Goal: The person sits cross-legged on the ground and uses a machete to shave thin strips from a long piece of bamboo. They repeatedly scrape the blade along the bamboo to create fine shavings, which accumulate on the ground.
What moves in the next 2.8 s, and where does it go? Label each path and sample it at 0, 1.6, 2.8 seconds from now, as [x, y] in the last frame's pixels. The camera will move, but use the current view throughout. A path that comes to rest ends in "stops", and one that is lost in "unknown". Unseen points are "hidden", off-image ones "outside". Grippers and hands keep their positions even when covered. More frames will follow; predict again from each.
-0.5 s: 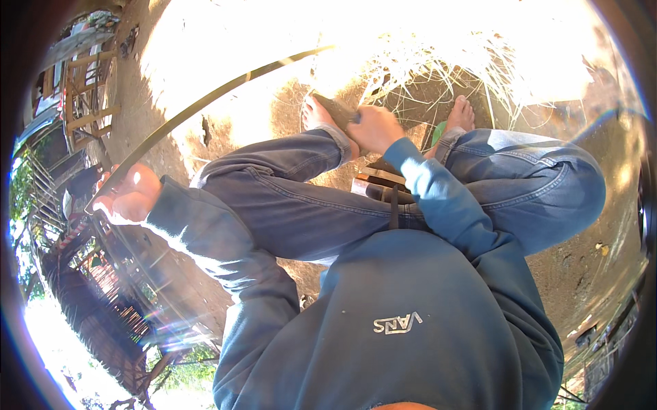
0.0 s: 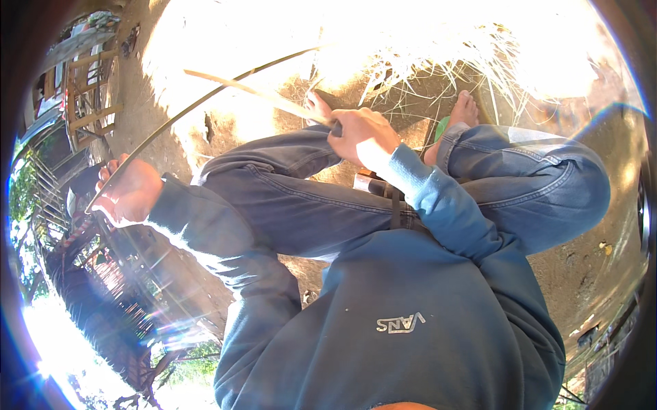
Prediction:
long thin bamboo strip: [195, 105] [196, 103] [181, 114]

